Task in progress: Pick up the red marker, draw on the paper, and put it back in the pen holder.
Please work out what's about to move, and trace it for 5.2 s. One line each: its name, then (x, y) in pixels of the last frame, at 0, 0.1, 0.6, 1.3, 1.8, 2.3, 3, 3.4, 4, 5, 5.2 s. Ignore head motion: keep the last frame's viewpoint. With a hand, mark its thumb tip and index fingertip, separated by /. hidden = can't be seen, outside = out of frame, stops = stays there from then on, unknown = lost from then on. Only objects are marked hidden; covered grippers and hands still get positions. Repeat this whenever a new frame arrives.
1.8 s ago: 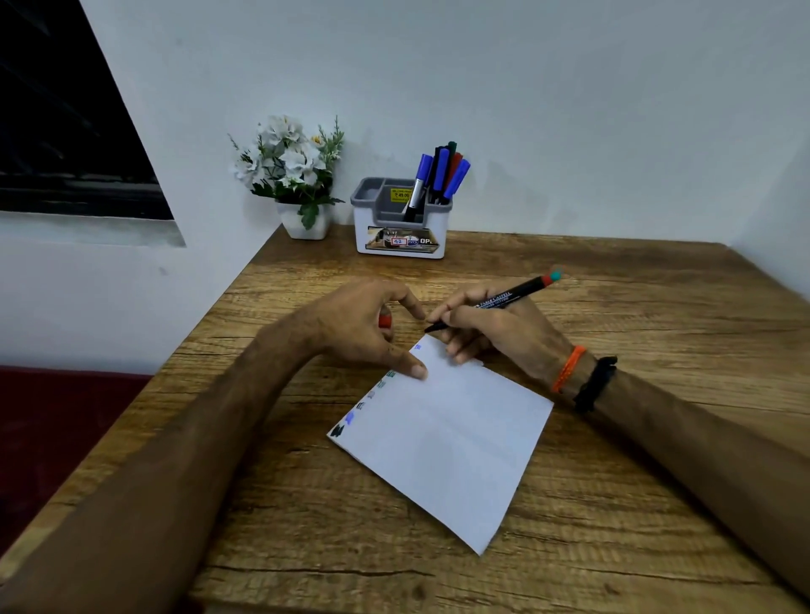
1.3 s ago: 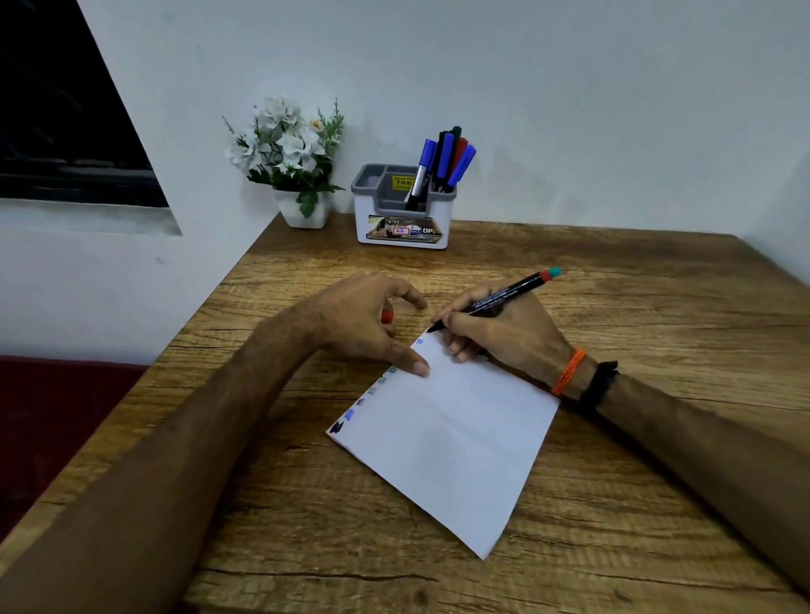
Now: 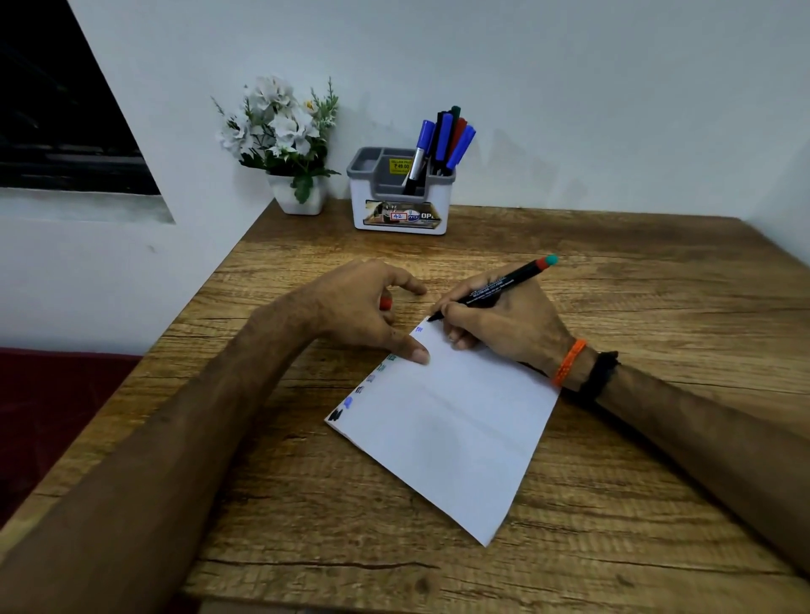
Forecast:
red marker with black barrel: (495, 287) (495, 286) (497, 286) (496, 285) (496, 286) (501, 280) (521, 266) (512, 262) (468, 265) (446, 251) (434, 254)
red marker cap: (385, 303) (385, 303) (385, 304) (385, 302) (386, 303) (385, 303) (396, 269) (401, 260) (400, 262) (392, 236) (400, 207)
left hand: (435, 351)/(434, 282) (434, 352)/(434, 283) (434, 352)/(434, 281) (437, 352)/(434, 283) (436, 352)/(435, 283) (435, 354)/(435, 284) (402, 270)/(414, 264) (417, 264)/(422, 257) (425, 265)/(429, 259) (416, 237)/(413, 216) (417, 222)/(384, 189)
right hand: (446, 305)/(441, 311) (447, 304)/(442, 310) (450, 304)/(446, 312) (447, 302)/(445, 310) (446, 302)/(443, 309) (449, 295)/(444, 300) (463, 262)/(470, 265) (490, 248)/(465, 255) (473, 251)/(456, 257) (464, 254)/(458, 251) (442, 277)/(448, 221)

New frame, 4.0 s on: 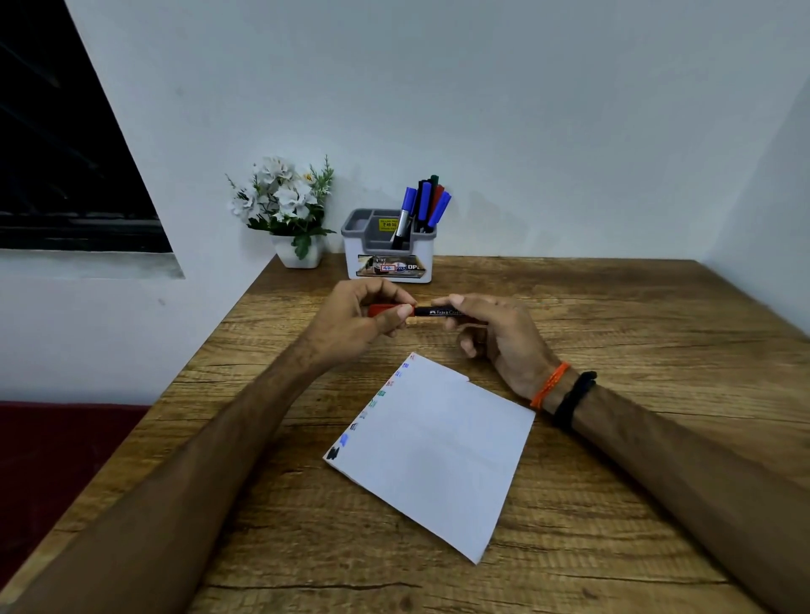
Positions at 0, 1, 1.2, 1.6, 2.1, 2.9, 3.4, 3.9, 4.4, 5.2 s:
red marker with black barrel: (445, 310) (426, 298) (416, 302) (411, 304) (391, 251) (353, 176) (367, 160) (423, 163) (420, 180) (418, 222)
red marker cap: (386, 309) (380, 286) (385, 262) (404, 252) (388, 206) (349, 138) (368, 122) (428, 119) (421, 144) (419, 199)
left hand: (408, 311)/(412, 305) (399, 287)/(396, 270) (399, 275)/(371, 248) (416, 273)/(378, 234) (379, 295)/(350, 273) (377, 305)/(354, 285) (379, 304)/(354, 286) (388, 302)/(366, 286) stops
right hand: (449, 298)/(434, 303) (442, 301)/(436, 298) (423, 321)/(426, 273) (406, 330)/(409, 222) (385, 274)/(392, 177) (349, 198)/(355, 113) (361, 181)/(378, 99) (418, 186)/(436, 94) (417, 202)/(426, 121) (431, 227)/(428, 171)

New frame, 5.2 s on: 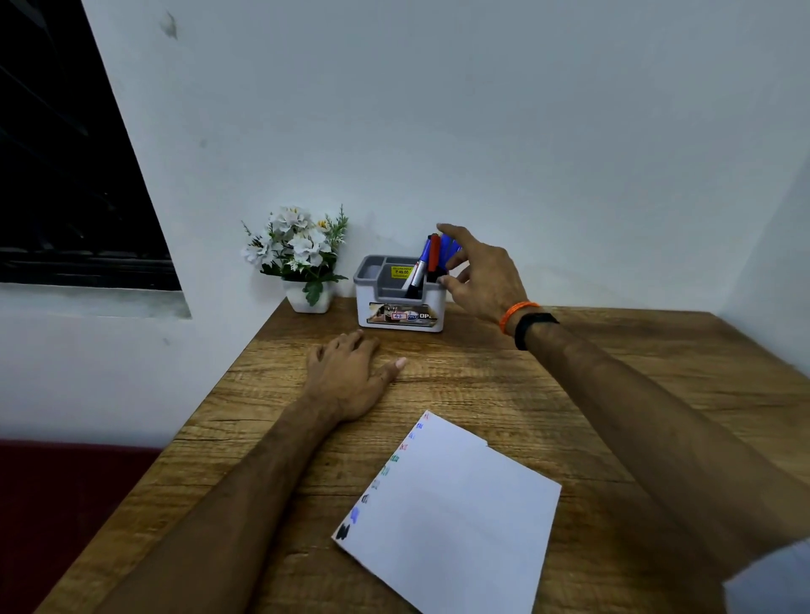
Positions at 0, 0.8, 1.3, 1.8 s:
red marker with black barrel: (432, 275) (448, 288) stops
red marker cap: (434, 253) (459, 267) stops
white paper with colored scribbles: (452, 515) (452, 504) (454, 431) (457, 388)
left hand: (400, 357)/(378, 337) (386, 374)/(368, 368) (371, 376)/(366, 368) (373, 378)/(364, 367)
right hand: (444, 279)/(441, 225) (431, 424)/(423, 416) (444, 432)/(448, 405) (453, 369)/(479, 366)

